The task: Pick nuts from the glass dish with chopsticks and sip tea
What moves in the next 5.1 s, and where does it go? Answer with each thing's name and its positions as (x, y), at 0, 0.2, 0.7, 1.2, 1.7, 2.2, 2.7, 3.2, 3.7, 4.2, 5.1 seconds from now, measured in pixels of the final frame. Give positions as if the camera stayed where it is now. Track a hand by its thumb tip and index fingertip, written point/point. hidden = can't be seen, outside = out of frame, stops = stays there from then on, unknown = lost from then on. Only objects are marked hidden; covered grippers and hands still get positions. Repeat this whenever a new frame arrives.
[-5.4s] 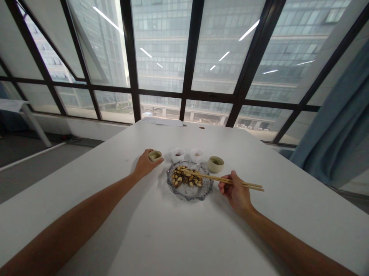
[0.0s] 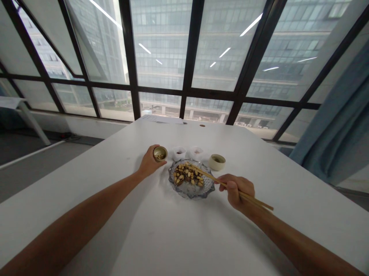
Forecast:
wooden chopsticks: (229, 188) (210, 166) (218, 160) (215, 166) (222, 168) (232, 175) (231, 175) (231, 175) (236, 171) (235, 172) (234, 161)
glass dish of nuts: (191, 179) (191, 179) (191, 179) (191, 179) (191, 179) (191, 179) (191, 179) (191, 179) (191, 179) (191, 179) (184, 188)
left hand: (166, 161)/(159, 147) (166, 162)/(160, 147) (167, 162)/(160, 147) (167, 162)/(160, 148) (168, 162)/(160, 149) (167, 161)/(158, 149) (167, 160)/(157, 149) (166, 160)/(157, 149) (166, 159)/(158, 149) (167, 159)/(158, 149) (176, 167)/(174, 168)
right hand: (229, 181)/(217, 183) (210, 160)/(200, 168) (216, 147)/(208, 161) (216, 153)/(211, 166) (222, 155)/(216, 167) (239, 164)/(229, 173) (232, 168)/(227, 174) (232, 168)/(230, 174) (236, 163)/(230, 169) (232, 163)/(227, 171) (230, 152)/(225, 162)

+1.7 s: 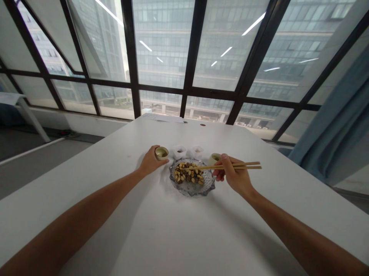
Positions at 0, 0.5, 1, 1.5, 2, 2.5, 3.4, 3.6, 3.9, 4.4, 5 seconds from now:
wooden chopsticks: (222, 167) (231, 174) (230, 174) (230, 174) (235, 170) (234, 171) (234, 160) (238, 159) (235, 161) (218, 153) (222, 170)
glass dish of nuts: (192, 177) (192, 177) (192, 177) (192, 177) (192, 177) (192, 177) (184, 186) (193, 179) (194, 176) stops
left hand: (168, 160)/(160, 147) (167, 159)/(159, 147) (167, 159)/(158, 147) (167, 158)/(158, 147) (166, 158)/(158, 148) (167, 158)/(158, 147) (176, 166)/(174, 167) (181, 160)/(177, 160) (180, 154)/(179, 143) (180, 155)/(183, 141) (171, 153)/(170, 145)
right hand: (222, 154)/(216, 166) (239, 164)/(228, 172) (231, 167)/(227, 173) (232, 167)/(229, 173) (236, 162)/(229, 168) (232, 162)/(226, 170) (230, 151)/(225, 161) (237, 148)/(229, 156) (235, 150)/(228, 159) (216, 145)/(212, 153) (220, 158)/(217, 171)

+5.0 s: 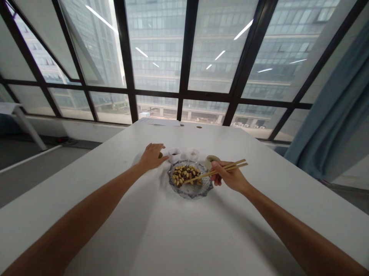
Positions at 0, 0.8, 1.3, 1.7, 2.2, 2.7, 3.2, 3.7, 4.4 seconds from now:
wooden chopsticks: (216, 172) (218, 174) (216, 177) (219, 173) (225, 165) (222, 180) (198, 151) (212, 173) (218, 174)
left hand: (168, 157)/(166, 149) (163, 159)/(154, 151) (162, 159)/(154, 151) (162, 159)/(155, 152) (162, 159)/(155, 152) (165, 164)/(158, 152) stops
right hand: (214, 161)/(212, 173) (208, 172)/(209, 177) (205, 176)/(204, 178) (209, 169)/(208, 176) (220, 157)/(217, 165) (210, 175)/(207, 179) (191, 147)/(192, 154) (200, 170)/(206, 180) (209, 167)/(211, 179)

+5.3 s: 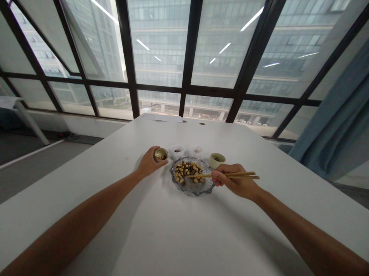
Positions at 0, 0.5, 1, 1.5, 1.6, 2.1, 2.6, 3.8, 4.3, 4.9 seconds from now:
wooden chopsticks: (223, 176) (222, 171) (232, 161) (233, 164) (234, 162) (217, 152) (221, 163) (219, 168) (231, 166) (232, 160)
green ceramic teacup: (160, 155) (160, 155) (157, 154) (153, 152) (153, 152) (153, 152) hidden (158, 157) stops
left hand: (167, 161)/(160, 149) (166, 160)/(159, 148) (163, 156)/(155, 148) (177, 154)/(175, 141) (178, 154)/(177, 142) (179, 155)/(179, 140) (175, 153)/(172, 144) (158, 150)/(156, 148) stops
right hand: (212, 173)/(215, 183) (215, 164)/(216, 176) (235, 150)/(229, 159) (229, 154)/(225, 164) (231, 153)/(226, 162) (214, 143)/(209, 151) (228, 154)/(217, 160) (212, 159)/(215, 172) (218, 159)/(222, 172) (222, 151)/(221, 164)

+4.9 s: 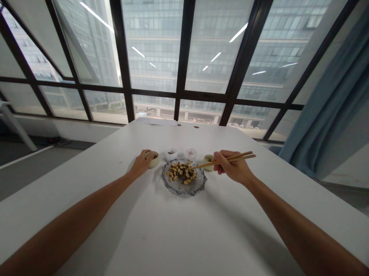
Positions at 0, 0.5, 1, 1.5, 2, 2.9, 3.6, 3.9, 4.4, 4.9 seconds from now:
wooden chopsticks: (223, 161) (215, 167) (211, 169) (220, 158) (219, 171) (244, 148) (251, 150) (243, 154) (248, 149) (217, 159)
left hand: (152, 154)/(151, 152) (152, 154)/(152, 152) (153, 153)/(151, 152) (157, 155)/(151, 152) (160, 164)/(154, 151) (172, 163)/(178, 154) (209, 172)/(208, 157) (209, 171)/(208, 158) (191, 149)/(191, 144) (152, 150)/(149, 147)
right hand: (213, 152)/(213, 165) (206, 159)/(209, 172) (202, 162)/(209, 176) (217, 145)/(215, 157) (216, 169)/(209, 171) (241, 137)/(234, 147) (245, 138)/(242, 152) (232, 147)/(235, 157) (238, 137)/(232, 152) (212, 151)/(211, 162)

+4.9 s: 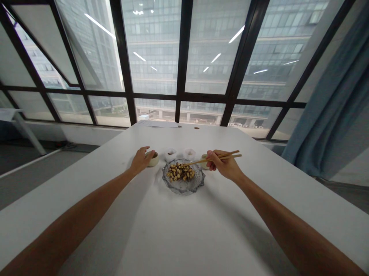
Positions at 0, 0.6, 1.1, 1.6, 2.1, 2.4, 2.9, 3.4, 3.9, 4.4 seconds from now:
wooden chopsticks: (213, 159) (212, 166) (214, 164) (211, 164) (213, 164) (215, 162) (219, 156) (232, 150) (232, 152) (224, 158)
left hand: (153, 152)/(150, 148) (156, 154)/(152, 151) (156, 154)/(152, 151) (156, 154)/(152, 151) (156, 154)/(152, 152) (156, 154)/(152, 151) (160, 161)/(152, 151) stops
right hand: (208, 151)/(208, 162) (202, 160)/(206, 173) (203, 158)/(206, 170) (203, 157)/(205, 168) (207, 155)/(207, 166) (211, 151)/(210, 163) (220, 143)/(218, 155) (231, 138)/(226, 150) (222, 144)/(226, 156) (216, 144)/(217, 159)

